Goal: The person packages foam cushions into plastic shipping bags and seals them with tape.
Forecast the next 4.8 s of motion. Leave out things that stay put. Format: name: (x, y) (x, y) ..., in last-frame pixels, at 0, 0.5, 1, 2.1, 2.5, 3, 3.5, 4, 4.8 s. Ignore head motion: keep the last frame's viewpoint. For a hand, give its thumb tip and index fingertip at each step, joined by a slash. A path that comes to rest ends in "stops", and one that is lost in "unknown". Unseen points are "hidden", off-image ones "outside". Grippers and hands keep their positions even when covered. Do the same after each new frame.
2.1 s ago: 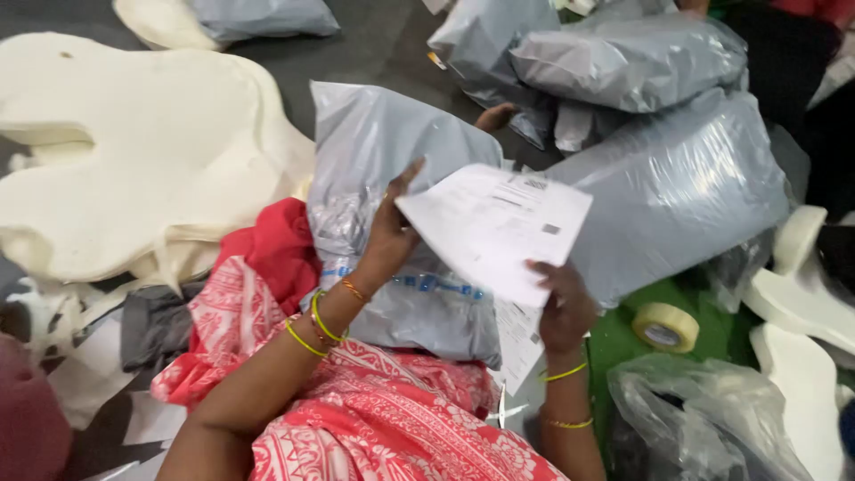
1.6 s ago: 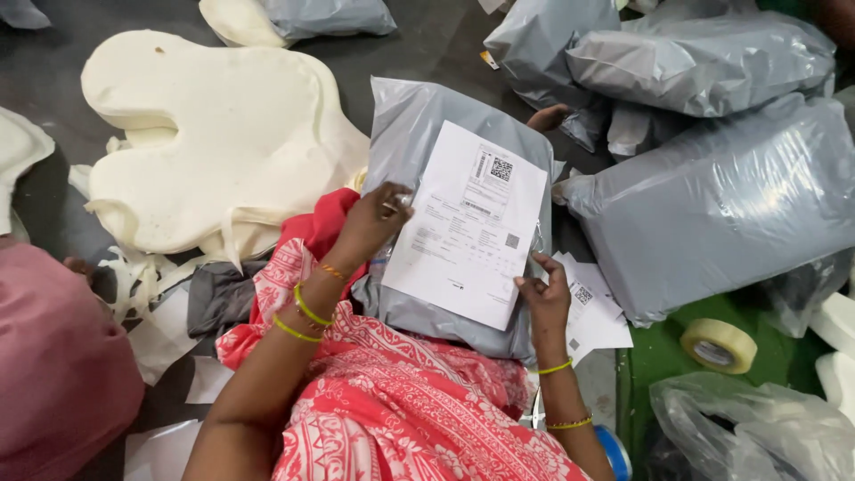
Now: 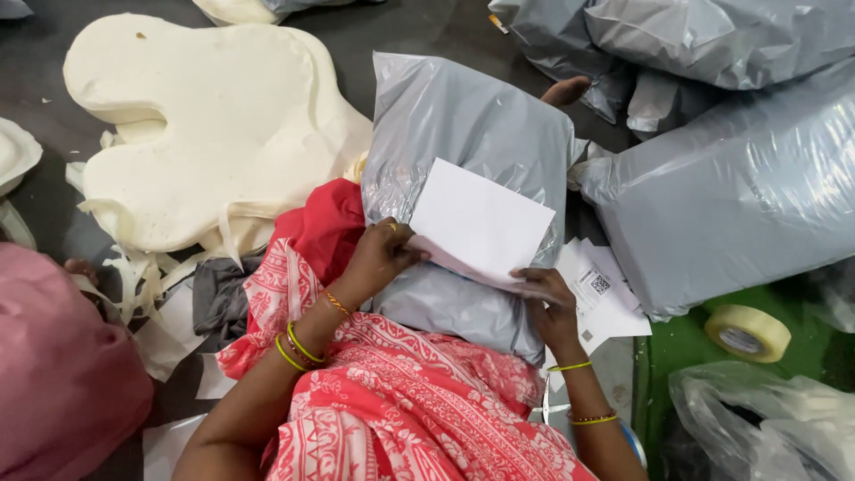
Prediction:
white shipping label with QR code: (481, 224) (480, 231) (477, 231) (474, 223) (509, 174) (469, 232) (479, 220) (478, 219) (488, 216)
left hand: (425, 260)/(412, 248) (417, 245)/(404, 248) (416, 242)/(401, 239) (431, 256)/(444, 220) (451, 230)/(461, 214) (429, 233)/(438, 192) (437, 235)/(447, 197) (436, 229)/(453, 217) (450, 239)/(458, 212)
right hand: (521, 296)/(517, 284) (517, 279)/(532, 299) (516, 275)/(530, 296) (494, 305)/(522, 275) (573, 295)/(569, 269) (492, 284)/(474, 271) (493, 261)/(503, 267) (482, 264)/(519, 236) (489, 291)/(499, 271)

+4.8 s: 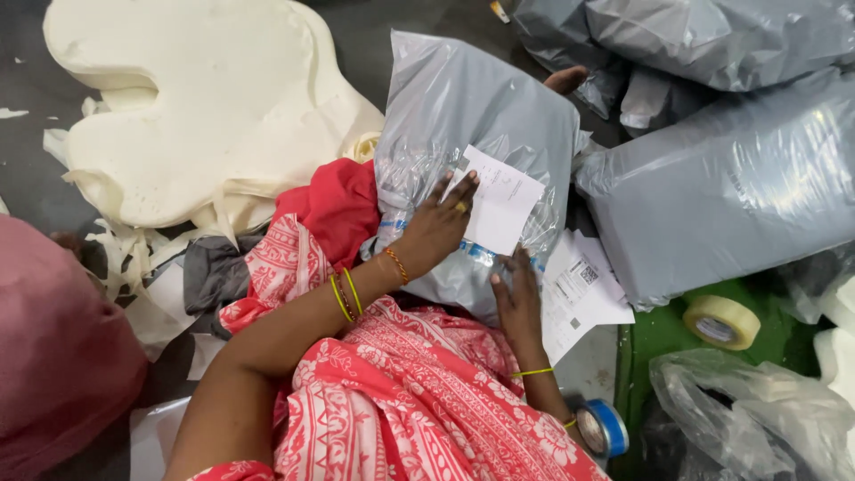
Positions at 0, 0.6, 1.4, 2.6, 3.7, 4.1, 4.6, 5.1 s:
white shipping label with QR code: (497, 200) (504, 180) (462, 223) (490, 212) (484, 156) (482, 139) (490, 140) (478, 138)
left hand: (457, 222)/(467, 196) (462, 206)/(466, 203) (453, 203)/(454, 200) (465, 226)/(474, 207) (476, 209)/(476, 181) (474, 210)/(473, 177) (484, 206)/(492, 177) (473, 195)/(477, 162)
right hand: (495, 276)/(505, 257) (520, 238)/(514, 227) (489, 235)/(501, 245) (501, 206)/(516, 198) (451, 131)/(470, 99) (459, 167)/(474, 136) (614, 323)/(599, 311) (657, 443)/(637, 447)

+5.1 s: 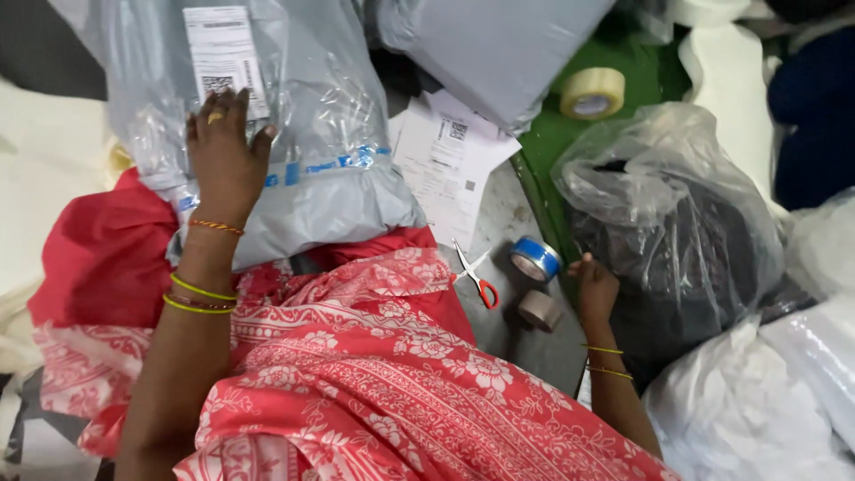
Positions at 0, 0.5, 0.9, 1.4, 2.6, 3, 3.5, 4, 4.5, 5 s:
white shipping label with QR code: (224, 63) (227, 65) (243, 72) (228, 71) (210, 80) (207, 85) (183, 87) (180, 88) (252, 77) (242, 76)
small clear tape roll: (538, 310) (519, 263) (257, 137) (301, 166) (285, 131) (289, 149) (277, 144) (273, 149) (272, 152) (281, 232)
left hand: (273, 134)/(249, 93) (276, 123)/(271, 98) (292, 138)/(302, 125) (298, 140)/(300, 125) (305, 162)/(294, 137) (299, 164)/(290, 138) (298, 175)/(283, 156) (293, 171)/(269, 136) (287, 160)/(271, 148) (287, 219)/(281, 220)
right hand: (590, 254)/(579, 266) (532, 234)/(537, 241) (252, 192)/(260, 170) (283, 95)/(269, 123) (266, 69)/(266, 78) outside (273, 26)/(273, 1) outside (259, 60)/(269, 30) (253, 85)/(258, 25)

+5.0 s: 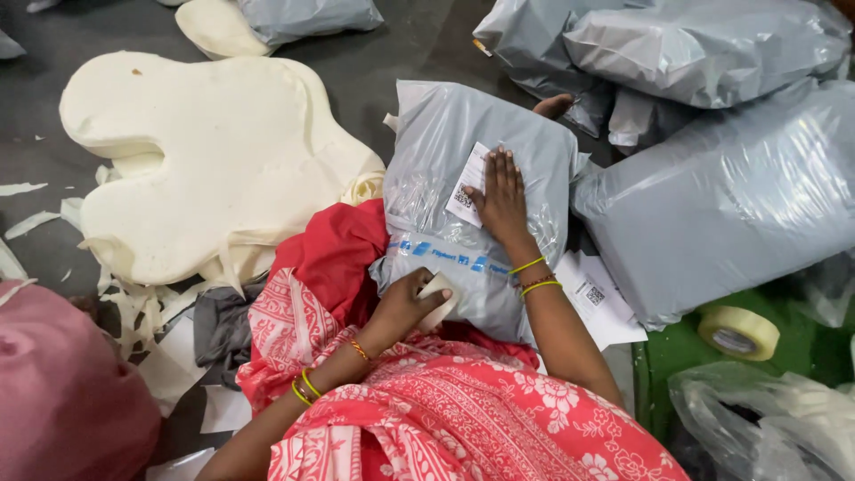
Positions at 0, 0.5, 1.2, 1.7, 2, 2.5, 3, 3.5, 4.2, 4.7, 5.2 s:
small clear tape roll: (434, 301) (424, 301) (394, 304) (398, 304) (398, 303) (402, 303) (404, 302) (414, 302) (406, 291) (406, 291) (446, 305)
orange-handled scissors: hidden hidden (552, 420) (551, 401) (560, 415) (558, 425) (572, 435) (592, 414) (589, 421) (643, 413) (520, 335)
printed white invoice sheet: (590, 305) (590, 305) (590, 305) (590, 305) (590, 305) (590, 305) (590, 305) (590, 305) (596, 322) (580, 313) (565, 341)
left hand: (447, 294)/(436, 290) (441, 294)/(436, 274) (433, 291)/(436, 280) (437, 291)/(440, 280) (436, 291)/(438, 277) (440, 292)/(443, 277) (439, 291)/(442, 276) (447, 294)/(430, 254) (560, 360)/(558, 357) (541, 381)/(535, 364) (439, 287)/(422, 259)
right hand: (466, 188)/(493, 153) (454, 281)/(454, 245) (539, 436)/(549, 445) (540, 418)/(543, 409) (560, 436)/(575, 425) (568, 443)/(561, 435) (571, 453)/(593, 442) (580, 440)/(604, 429) (573, 448)/(598, 438) (627, 437)/(653, 425) (528, 358)/(525, 339)

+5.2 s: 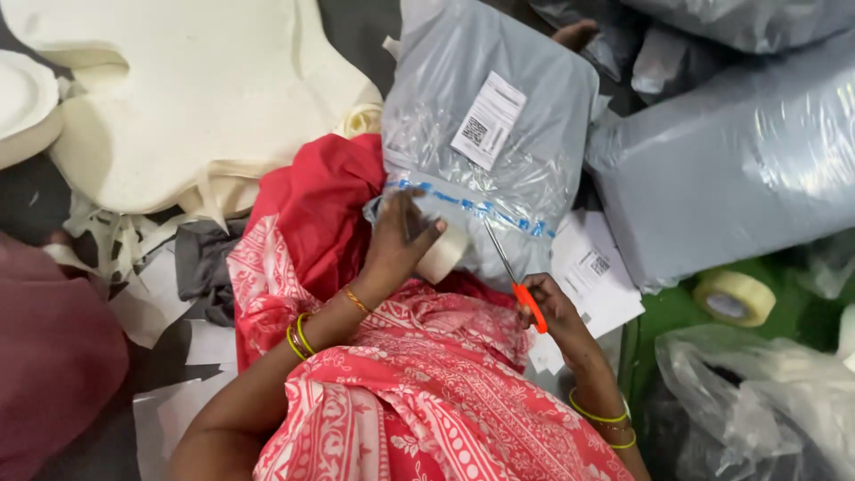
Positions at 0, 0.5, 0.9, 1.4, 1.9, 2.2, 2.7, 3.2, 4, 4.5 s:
small clear tape roll: (441, 253) (445, 251) (448, 256) (449, 257) (467, 255) (475, 249) (458, 251) (451, 245) (445, 228) (437, 241)
orange-handled scissors: (517, 283) (510, 277) (514, 270) (493, 255) (491, 249) (479, 261) stops
left hand: (440, 226)/(423, 196) (439, 222)/(442, 225) (448, 253)/(449, 229) (448, 250)/(444, 228) (452, 281)/(460, 228) (462, 282)/(452, 211) (437, 265)/(429, 193) (435, 242)/(425, 184) (437, 231)/(431, 185) (427, 234)/(422, 203)
right hand: (524, 306)/(522, 288) (530, 290)/(512, 291) (540, 279)/(517, 284) (522, 253)/(502, 263) (505, 255)/(494, 237) (467, 223)/(473, 225) (521, 64)/(536, 59) (510, 85)/(530, 60) (453, 203)/(436, 183) (458, 219)/(444, 204)

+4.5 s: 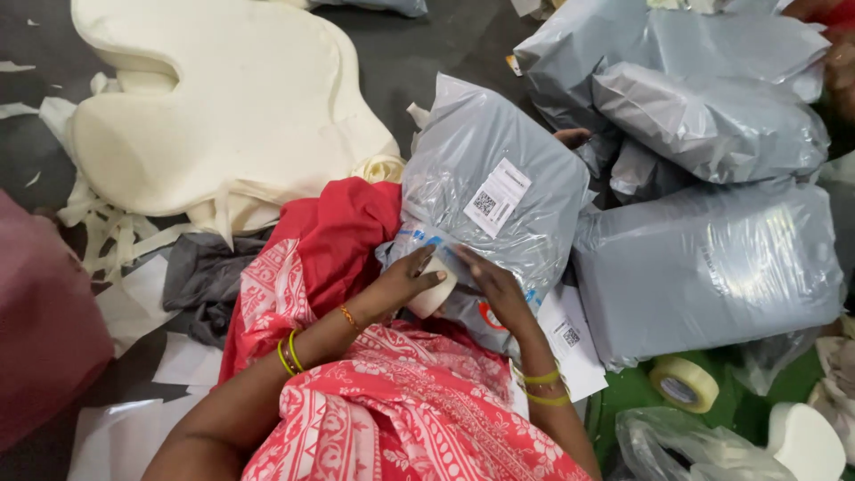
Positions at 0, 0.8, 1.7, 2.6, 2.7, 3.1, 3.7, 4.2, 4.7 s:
grey shipping bag with blue-printed tape: (488, 211) (488, 211) (488, 211) (488, 211) (498, 214) (502, 230) (696, 111) hidden hidden
small clear tape roll: (432, 287) (426, 288) (425, 307) (434, 266) (419, 260) (361, 231) (381, 261) (384, 264) (448, 304)
orange-handled scissors: (488, 310) (503, 331) (496, 313) hidden hidden hidden hidden hidden hidden
left hand: (438, 277)/(434, 248) (437, 268)/(443, 263) (441, 300)/(443, 286) (437, 263)/(441, 243) (422, 257)/(422, 234) (354, 222)/(345, 206) (381, 254)/(370, 234) (388, 260)/(379, 242) (449, 330)/(459, 302)
right hand: (472, 267)/(459, 252) (513, 346)/(523, 334) (500, 316)/(489, 332) (492, 352)/(458, 349) (487, 314)/(448, 314) (512, 302)/(508, 288) (717, 215)/(691, 166) outside (464, 307)/(472, 306)

